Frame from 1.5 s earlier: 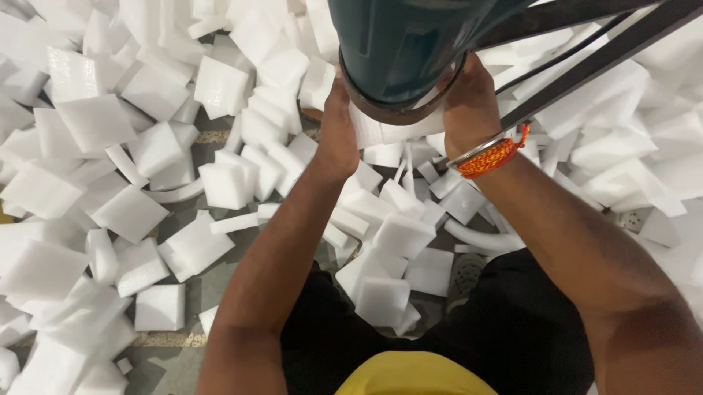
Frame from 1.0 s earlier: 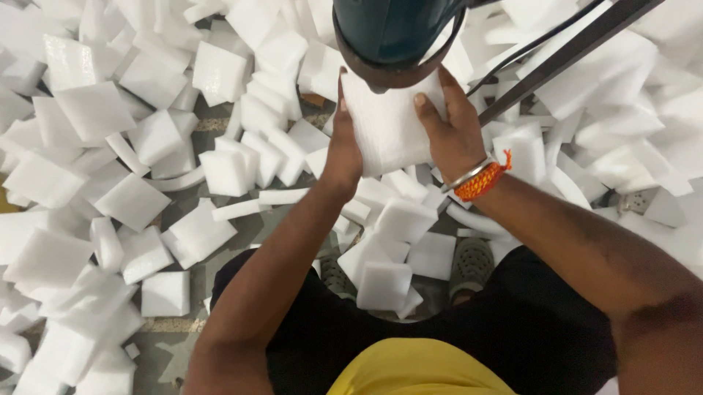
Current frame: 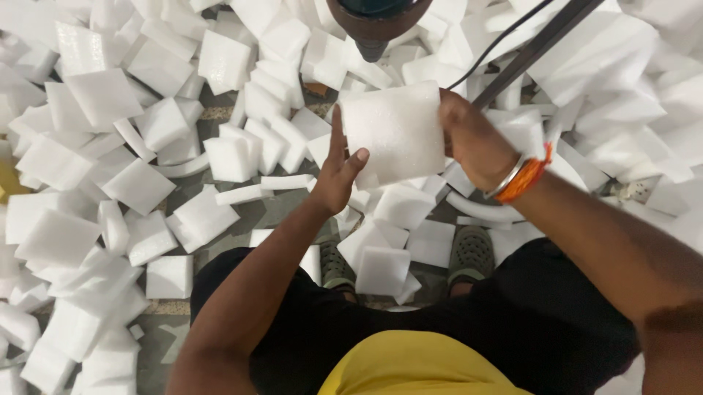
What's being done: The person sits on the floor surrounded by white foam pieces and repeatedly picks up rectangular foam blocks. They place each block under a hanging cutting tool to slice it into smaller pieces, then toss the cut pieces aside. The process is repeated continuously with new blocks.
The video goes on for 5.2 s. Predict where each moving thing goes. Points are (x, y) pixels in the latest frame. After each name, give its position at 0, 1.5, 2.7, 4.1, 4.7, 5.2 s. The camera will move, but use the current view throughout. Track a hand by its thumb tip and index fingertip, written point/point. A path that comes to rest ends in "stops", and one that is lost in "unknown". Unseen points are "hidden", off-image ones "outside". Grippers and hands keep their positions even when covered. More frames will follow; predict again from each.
white foam corner piece: (393, 132) (401, 102) (395, 138) (339, 132) (183, 272) hidden
left hand: (369, 149)/(336, 103) (337, 94)/(355, 73) (376, 146)/(360, 116) (317, 153)/(318, 140) (167, 287)/(162, 297) outside
right hand: (428, 106)/(409, 107) (432, 77)/(440, 57) (452, 86)/(438, 103) (387, 168)/(388, 129) (414, 173)/(402, 153) (417, 148)/(410, 130)

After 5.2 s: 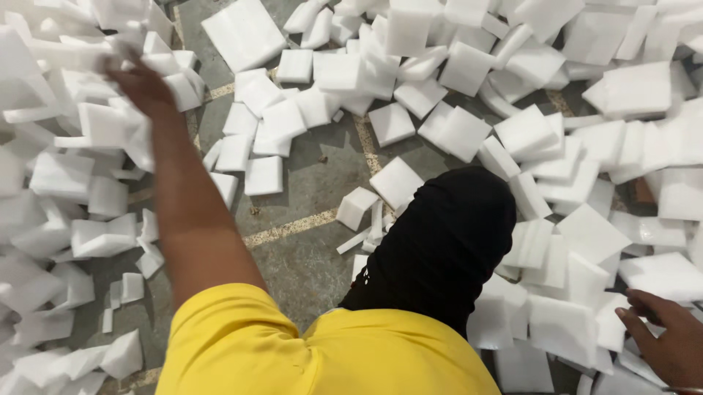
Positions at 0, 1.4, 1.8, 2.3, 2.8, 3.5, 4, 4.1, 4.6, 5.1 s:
square white foam slab: (529, 196) (529, 196) (534, 222) (540, 241) (538, 246) outside outside outside outside outside
L-shaped white foam piece: hidden hidden hidden hidden outside outside (702, 317) (699, 318) (700, 314) (689, 315)
left hand: (122, 48)/(99, 50) (455, 195)/(472, 187) (468, 206)/(485, 199) (470, 210)/(487, 205) (469, 218)/(491, 211) (630, 226)/(667, 204) (627, 283)/(630, 223) (647, 275)/(647, 215) (664, 287)/(670, 217) (670, 257)/(665, 238)
right hand: (620, 309)/(635, 292) outside outside outside outside outside (693, 339)/outside (702, 336)/outside (695, 329)/outside outside

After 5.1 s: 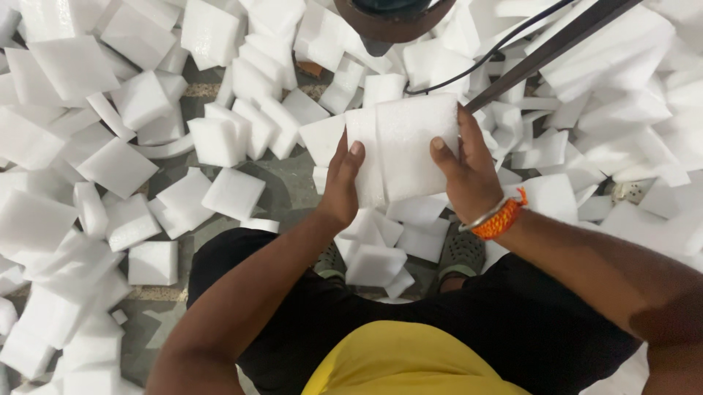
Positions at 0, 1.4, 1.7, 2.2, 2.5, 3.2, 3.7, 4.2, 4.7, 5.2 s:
square white foam slab: (364, 157) (362, 127) (364, 143) (373, 134) (360, 136) (354, 67) (362, 59) (354, 116) (371, 118) (342, 107)
L-shaped white foam piece: (417, 146) (411, 114) (409, 132) (427, 135) (412, 121) (407, 56) (413, 47) (399, 105) (413, 102) (389, 93)
left hand: (359, 144)/(356, 118) (344, 98)/(347, 71) (347, 119)/(354, 94) (398, 174)/(349, 88) (373, 137)/(343, 97) (337, 47)/(353, 34) (327, 14)/(341, 0) (344, 107)/(335, 78) (390, 187)/(352, 85) (321, 88)/(354, 94)
right hand: (433, 142)/(446, 104) (426, 103)/(444, 62) (417, 121)/(440, 81) (473, 83)/(444, 89) (422, 132)/(437, 74) (429, 38)/outside (431, 16)/outside (409, 106)/(419, 66) (438, 91)/(430, 79) (431, 105)/(446, 63)

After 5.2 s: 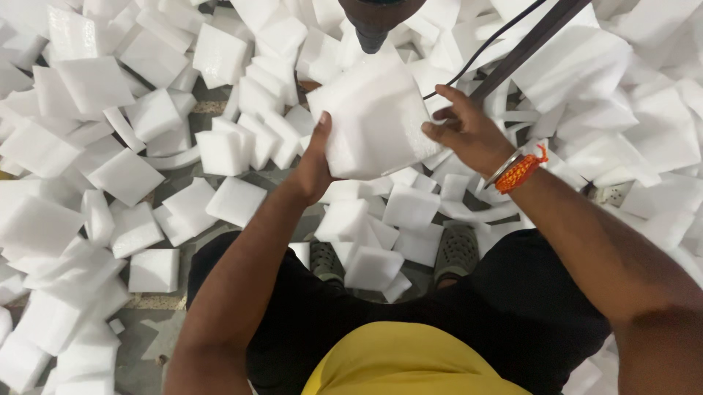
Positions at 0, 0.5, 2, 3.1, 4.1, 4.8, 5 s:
square white foam slab: (343, 129) (336, 91) (217, 165) hidden hidden hidden hidden
L-shaped white foam piece: (387, 116) (389, 86) (238, 136) hidden hidden hidden hidden
square white foam slab: hidden hidden hidden hidden (214, 218) (390, 229) (370, 218)
left hand: (324, 113)/(354, 118) (314, 79)/(345, 72) (198, 165)/(158, 152) (252, 329)/(223, 328) (205, 220)/(185, 211) (387, 221)/(391, 189) (373, 210)/(372, 181)
right hand: (426, 128)/(438, 90) (424, 65)/(424, 43) (384, 152)/(380, 120) (410, 158)/(403, 136) (511, 162)/(522, 145) (451, 103)/(467, 93) (449, 111)/(463, 104)

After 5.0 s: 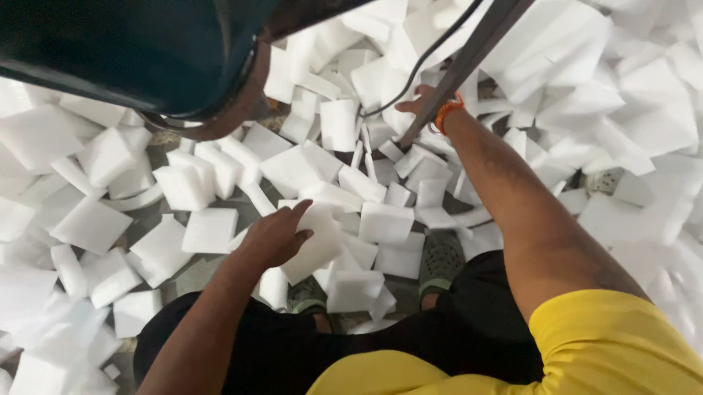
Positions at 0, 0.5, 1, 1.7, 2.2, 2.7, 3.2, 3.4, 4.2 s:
square white foam slab: (310, 241) (312, 209) (306, 180) (274, 223) (273, 218) (271, 184) (250, 130) (255, 122) (268, 186)
L-shaped white foam piece: hidden (492, 102) (442, 188) (309, 204) (316, 213) (318, 178) (312, 139) (312, 136) (313, 171)
left hand: (311, 233)/(309, 199) (295, 200)/(284, 158) (266, 176)/(268, 150) (275, 226)/(261, 178) (281, 223)/(257, 168) (257, 179)/(281, 155) (218, 91)/(255, 64) (204, 73)/(254, 47) (254, 179)/(248, 138)
right hand: (399, 106)/(417, 95) (527, 70)/(524, 78) (461, 153)/(460, 161) (315, 194)/(333, 150) (332, 206)/(351, 160) (335, 151)/(331, 135) (341, 44)/(334, 40) (353, 35)/(335, 30) (313, 149)/(320, 117)

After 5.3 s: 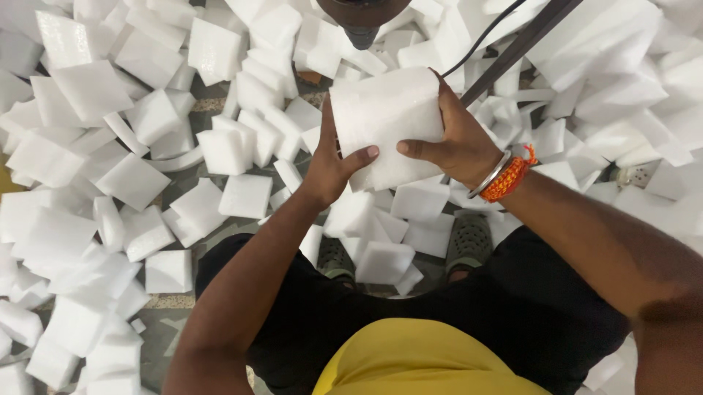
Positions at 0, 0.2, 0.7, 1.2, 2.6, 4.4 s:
square white foam slab: (350, 136) (352, 142) (348, 107) (344, 70) (365, 125) (338, 54)
L-shaped white foam piece: (398, 125) (399, 125) (395, 92) (390, 65) (409, 113) (390, 61)
left hand: (377, 151)/(328, 92) (373, 149)/(344, 104) (336, 94)/(351, 80) (314, 28)/(329, 5) (375, 147)/(345, 92) (335, 86)/(329, 51)
right hand: (395, 151)/(411, 73) (401, 138)/(419, 64) (415, 71)/(415, 39) outside (448, 60)/(436, 74) outside

